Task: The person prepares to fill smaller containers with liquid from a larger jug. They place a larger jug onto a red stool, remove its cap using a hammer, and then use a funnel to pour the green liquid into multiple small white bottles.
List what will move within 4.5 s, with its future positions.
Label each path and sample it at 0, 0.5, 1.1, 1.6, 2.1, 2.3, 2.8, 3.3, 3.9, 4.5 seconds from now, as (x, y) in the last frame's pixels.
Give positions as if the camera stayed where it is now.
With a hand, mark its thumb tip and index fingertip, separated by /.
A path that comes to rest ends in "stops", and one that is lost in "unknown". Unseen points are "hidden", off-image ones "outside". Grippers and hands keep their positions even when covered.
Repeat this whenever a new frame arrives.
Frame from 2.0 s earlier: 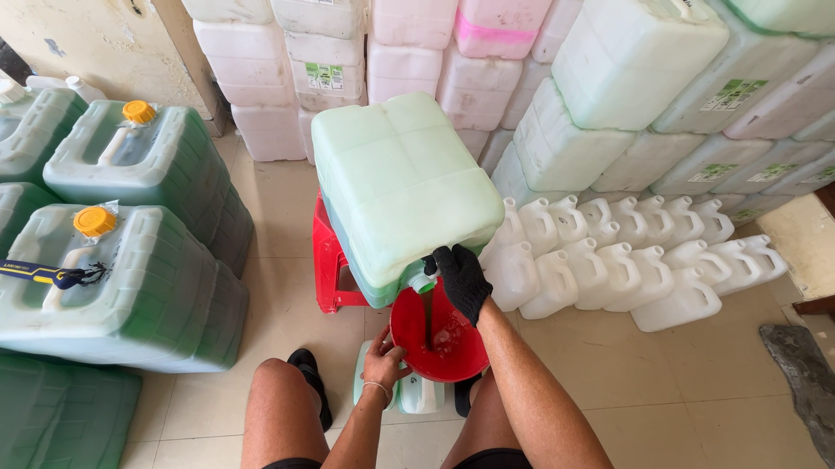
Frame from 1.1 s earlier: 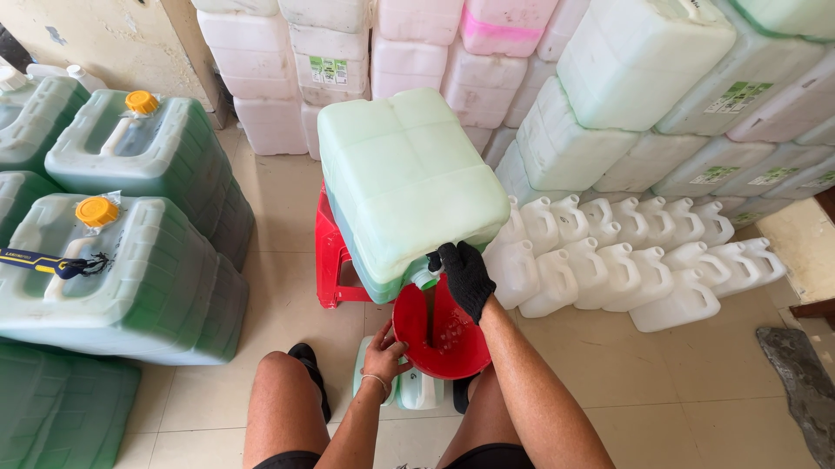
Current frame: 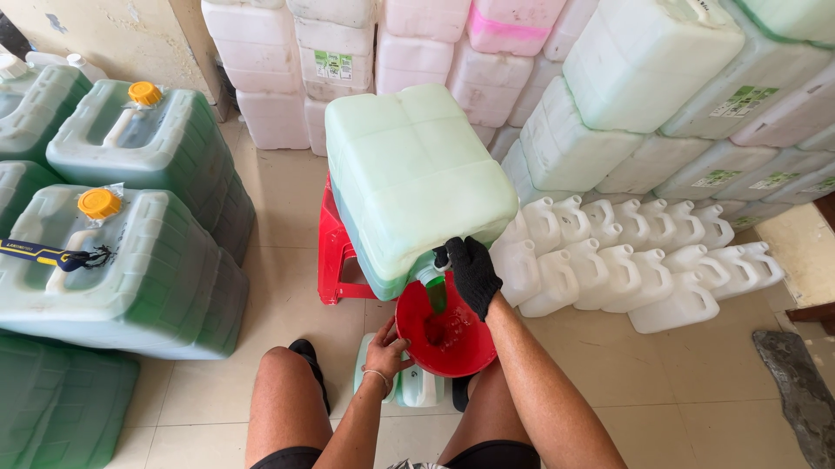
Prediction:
right hand: (450, 241)/(443, 258) (449, 237)/(440, 254) (455, 195)/(446, 220) (456, 184)/(448, 216) (451, 171)/(449, 207) (455, 156)/(453, 194) (460, 169)/(457, 206) (462, 182)/(458, 218) (437, 115)/(438, 156) (462, 169)/(456, 200)

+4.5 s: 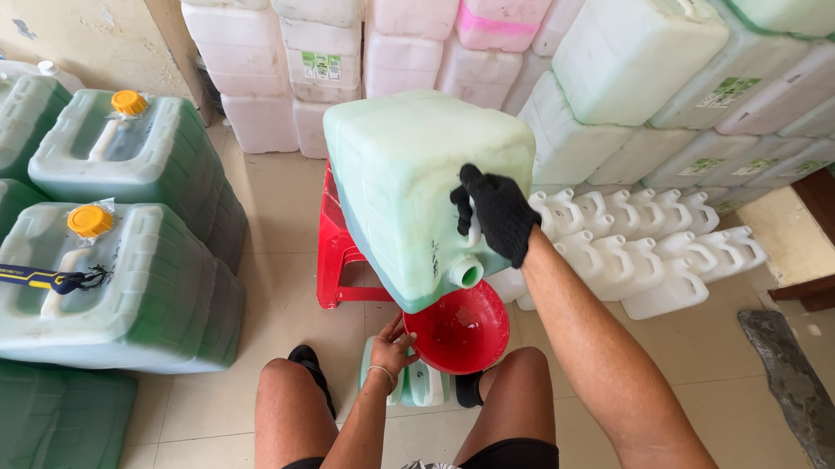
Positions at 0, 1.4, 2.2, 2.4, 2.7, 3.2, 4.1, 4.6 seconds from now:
large translucent jug of green liquid: (424, 194) (402, 122) (396, 126) (406, 130) stops
red plastic funnel: (457, 327) (456, 324) (452, 331) (448, 328) (440, 323) (432, 322) (402, 352) (327, 288)
left hand: (415, 334)/(403, 311) (412, 328)/(400, 309) (404, 328)/(397, 308) (402, 327)/(395, 308) (399, 324)/(393, 310) (392, 330)/(388, 319) (354, 348)/(356, 337) (248, 271)/(249, 246)
right hand: (464, 168)/(459, 199) (408, 98)/(402, 79) (439, 116)/(441, 90) (490, 198)/(485, 188) (491, 313)/(493, 311) (492, 318)/(488, 314) (466, 351)/(474, 330) (455, 249)/(469, 204)

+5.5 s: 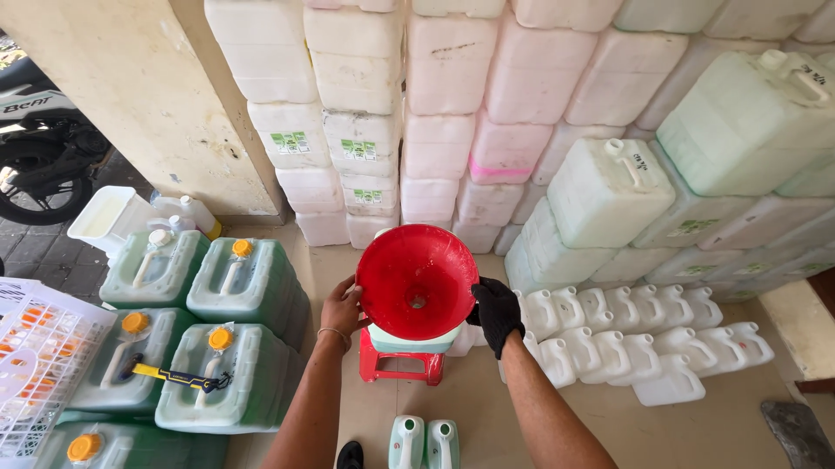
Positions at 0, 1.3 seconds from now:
red plastic funnel: (417, 283) (306, 267)
left hand: (358, 287)/(358, 275) (415, 455)/(399, 447)
right hand: (475, 286)/(470, 281) (440, 466)/(450, 460)

